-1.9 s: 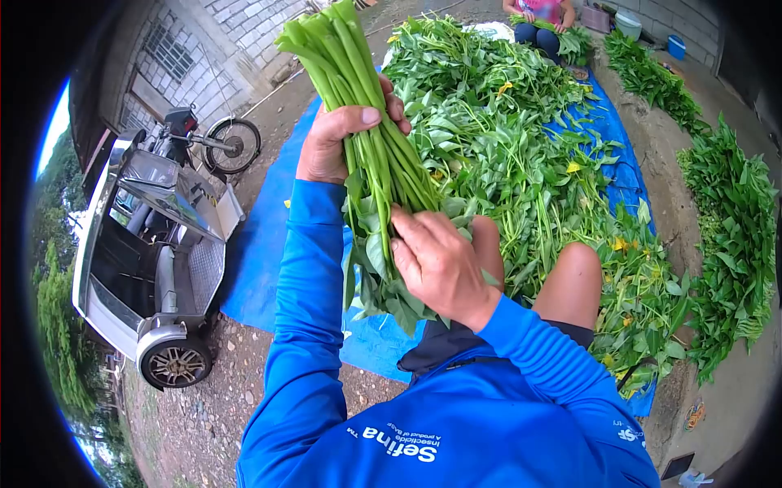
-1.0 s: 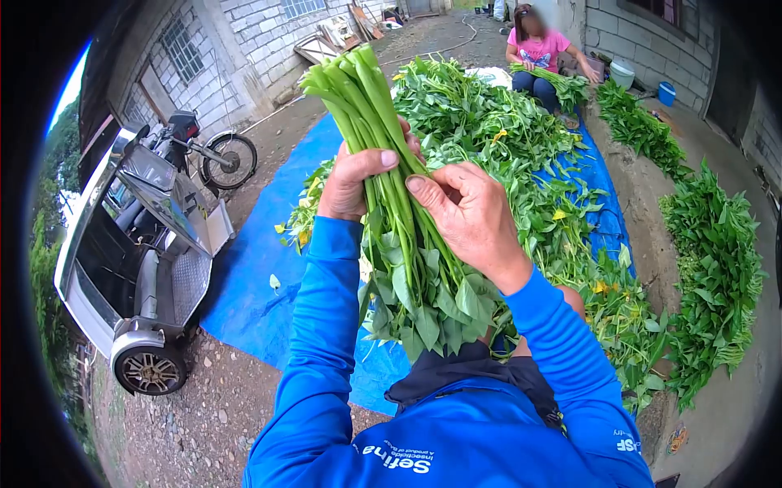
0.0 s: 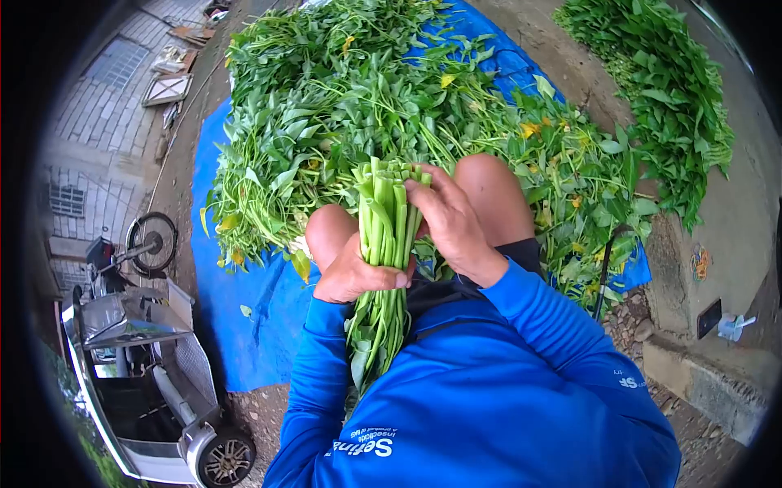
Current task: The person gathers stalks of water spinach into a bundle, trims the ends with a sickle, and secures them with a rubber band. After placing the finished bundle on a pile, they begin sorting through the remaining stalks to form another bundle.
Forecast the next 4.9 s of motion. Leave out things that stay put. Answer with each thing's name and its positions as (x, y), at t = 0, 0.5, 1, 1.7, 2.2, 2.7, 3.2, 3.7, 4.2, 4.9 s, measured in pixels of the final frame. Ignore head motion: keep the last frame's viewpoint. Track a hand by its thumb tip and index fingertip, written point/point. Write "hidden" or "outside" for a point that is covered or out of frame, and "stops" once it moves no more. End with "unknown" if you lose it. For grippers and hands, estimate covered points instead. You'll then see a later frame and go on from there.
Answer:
thick bundle of water spinach: (384, 256) (442, 250) (466, 236) (468, 237) (476, 249) (465, 246) (482, 252) (478, 262) (480, 254) (467, 273)
orange rubber band: hidden hidden (711, 265) (716, 237) (671, 231) (592, 225) (477, 220) (512, 210) (502, 224) (483, 250)
left hand: (406, 285)/(413, 252) (457, 255)/(459, 232) (479, 250)/(480, 225) (476, 253)/(482, 232) (485, 278)/(493, 248) (438, 166)/(473, 188) (473, 205)/(461, 210) (485, 213)/(476, 214) (488, 252)/(477, 253) (475, 204)/(479, 220)
right hand: (413, 181)/(401, 177) (675, 246)/(675, 244) (719, 267)/(718, 268) (709, 241)/(713, 232) (482, 232)/(495, 192) (468, 228)/(462, 194) (483, 237)/(493, 196) (564, 227)/(543, 213) (471, 264)/(456, 233) (517, 210)/(493, 244)

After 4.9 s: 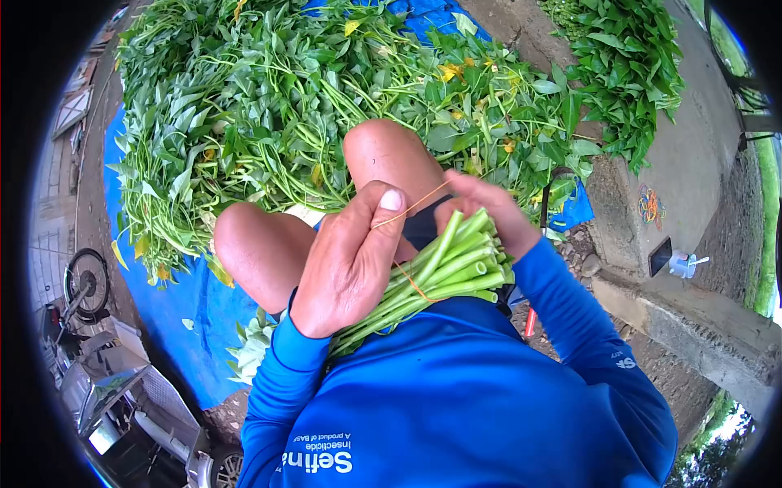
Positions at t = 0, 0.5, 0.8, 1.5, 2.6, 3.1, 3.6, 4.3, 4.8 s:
thick bundle of water spinach: (403, 290) (371, 266) (368, 266) (379, 248) (373, 249) (291, 250) hidden hidden hidden
orange rubber band: (415, 244) (399, 223) (401, 223) (404, 221) (402, 216) (260, 215) (60, 190) hidden hidden
left hand: (399, 202)/(406, 214) (400, 279)/(382, 235) (403, 281)/(383, 236) (405, 248)/(391, 230) (406, 268)/(399, 229) (266, 297)/(336, 224) unknown
right hand: (449, 181)/(425, 225) (468, 159)/(455, 146) (418, 206)/(405, 198) (431, 194)/(443, 191) (407, 175)/(423, 168) (184, 231)/(184, 203) unknown

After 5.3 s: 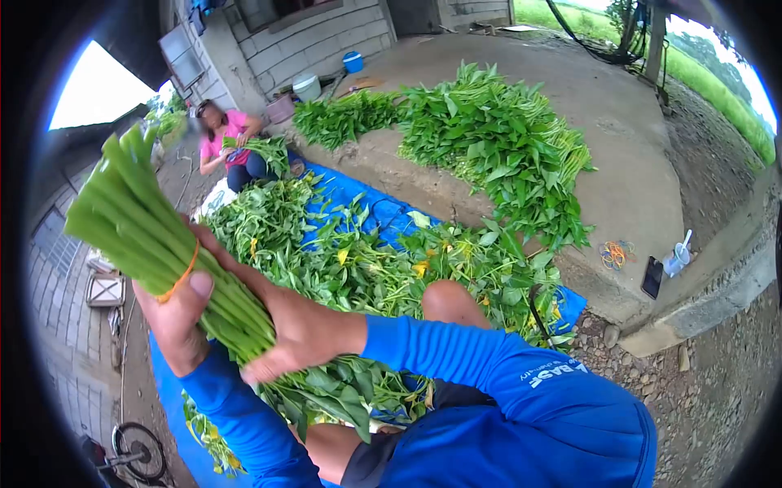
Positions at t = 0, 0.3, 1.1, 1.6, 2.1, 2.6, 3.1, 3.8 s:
thick bundle of water spinach: (232, 305) (318, 222) (503, 147) hidden hidden hidden hidden hidden
orange rubber band: (183, 274) (302, 152) hidden hidden hidden hidden hidden hidden
water spinach stalks with pale leaves: hidden hidden hidden hidden hidden hidden (365, 258) (293, 276)
left hand: (196, 279)/(183, 218) (249, 224)/(228, 152) (314, 349)/(304, 328) (416, 399)/(418, 368) (284, 346)/(279, 342) (290, 360)/(281, 351) (297, 353)/(288, 346) (285, 365)/(277, 359)
right hand: (255, 374)/(223, 259) (316, 295)/(326, 206) (528, 180)/(532, 176) (378, 261)/(379, 254) (372, 319)/(374, 317) (371, 266)/(372, 265) (374, 257)/(378, 254) (326, 287)/(323, 293)

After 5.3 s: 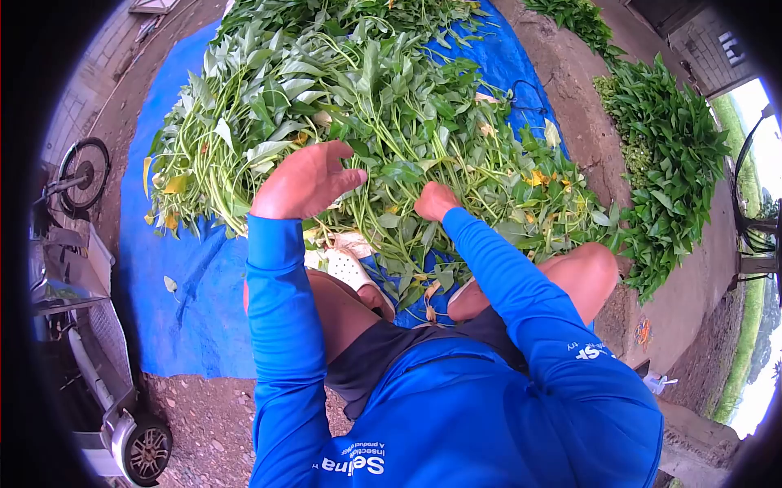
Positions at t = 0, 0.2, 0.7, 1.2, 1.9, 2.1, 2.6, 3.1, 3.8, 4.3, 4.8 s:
small bunch of water spinach stalks: hidden (412, 170) (427, 155) (461, 134) (413, 106) (401, 125) (396, 132) (384, 115) (324, 124) (302, 121) (324, 112)
water spinach stalk with yellow leaf: hidden hidden hidden hidden hidden hidden hidden hidden hidden (436, 125) (496, 100)
left hand: (363, 178)/(343, 156) (358, 178)/(337, 159) (362, 174)/(341, 155) (374, 182)/(353, 160) (401, 97)/(407, 107) (397, 108)/(403, 124) (389, 111)/(400, 122) (374, 93)/(385, 102) (309, 97)/(321, 105) (299, 103)/(313, 118) (324, 99)/(336, 115)
right hand: (423, 202)/(426, 199) (433, 194)/(437, 188) (462, 160)/(456, 159) (495, 175)/(490, 170) (473, 209)/(467, 196) (461, 222)/(458, 202) (487, 218)/(474, 219) (527, 211)/(543, 177) (505, 157)/(502, 151) (446, 132)/(449, 126) (493, 95)/(494, 93)

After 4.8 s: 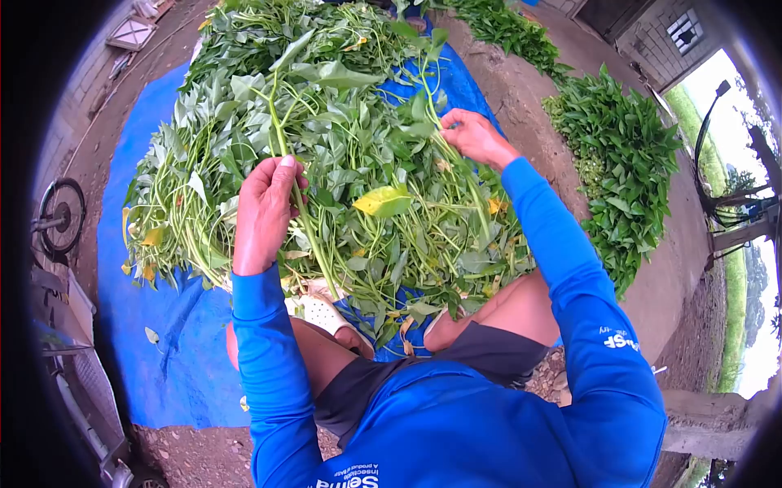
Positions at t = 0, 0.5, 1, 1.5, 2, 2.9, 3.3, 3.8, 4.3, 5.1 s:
small bunch of water spinach stalks: (291, 171) (285, 166) (337, 167) (349, 195) (344, 192) (309, 213) (301, 207) (387, 187) (339, 199) (358, 161)
water spinach stalk with yellow leaf: (446, 140) (439, 140) (396, 163) hidden hidden hidden hidden hidden hidden hidden
thin water spinach stalk: hidden hidden hidden hidden hidden (498, 244) (494, 182) (423, 184) hidden hidden
left hand: (290, 158)/(302, 172) (288, 161)/(300, 172) (345, 169)/(350, 179) (353, 174)/(361, 184) (324, 163)/(330, 168) (307, 149)/(313, 159) (298, 154)/(305, 168) (398, 195)/(398, 205) (349, 176)/(349, 190) (372, 155)/(368, 173)
right hand: (442, 136)/(444, 133) (439, 124)/(437, 121) (394, 160)/(392, 154) (401, 179)/(396, 163) (399, 263)/(383, 247) (489, 241)/(481, 239) (532, 195)/(532, 188) (427, 189)/(413, 187) (423, 174)/(417, 176) (492, 143)/(494, 146)

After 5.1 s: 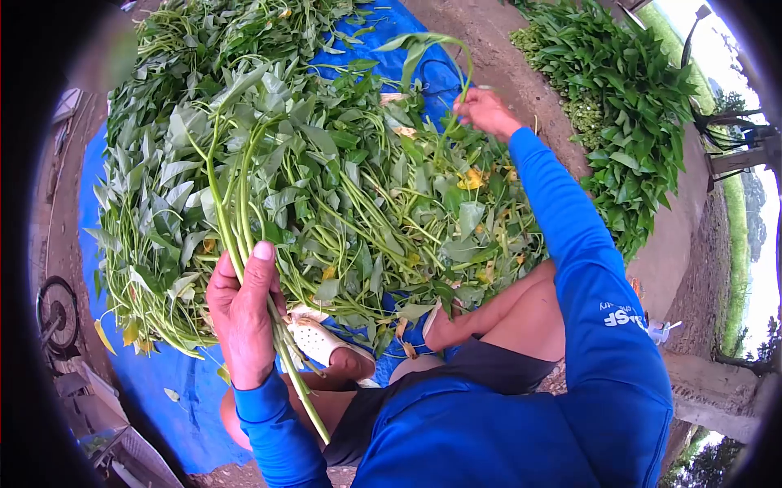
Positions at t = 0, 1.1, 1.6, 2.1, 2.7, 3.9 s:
small bunch of water spinach stalks: (248, 256) (300, 279) (262, 270) (289, 280) (272, 288) (193, 281)
curved water spinach stalk: (458, 79) (340, 288) (346, 246) (370, 213) hidden hidden
left hand: (261, 240)/(269, 262) (318, 263)/(322, 256) (268, 249)/(269, 254) (308, 266)/(318, 274) (252, 249)/(275, 259) (170, 230)/(184, 246)
right hand: (454, 107)/(458, 110) (361, 258)/(365, 217) (370, 278)/(365, 264) (401, 261)/(398, 237) (357, 321)/(350, 313) (371, 214)/(372, 210)

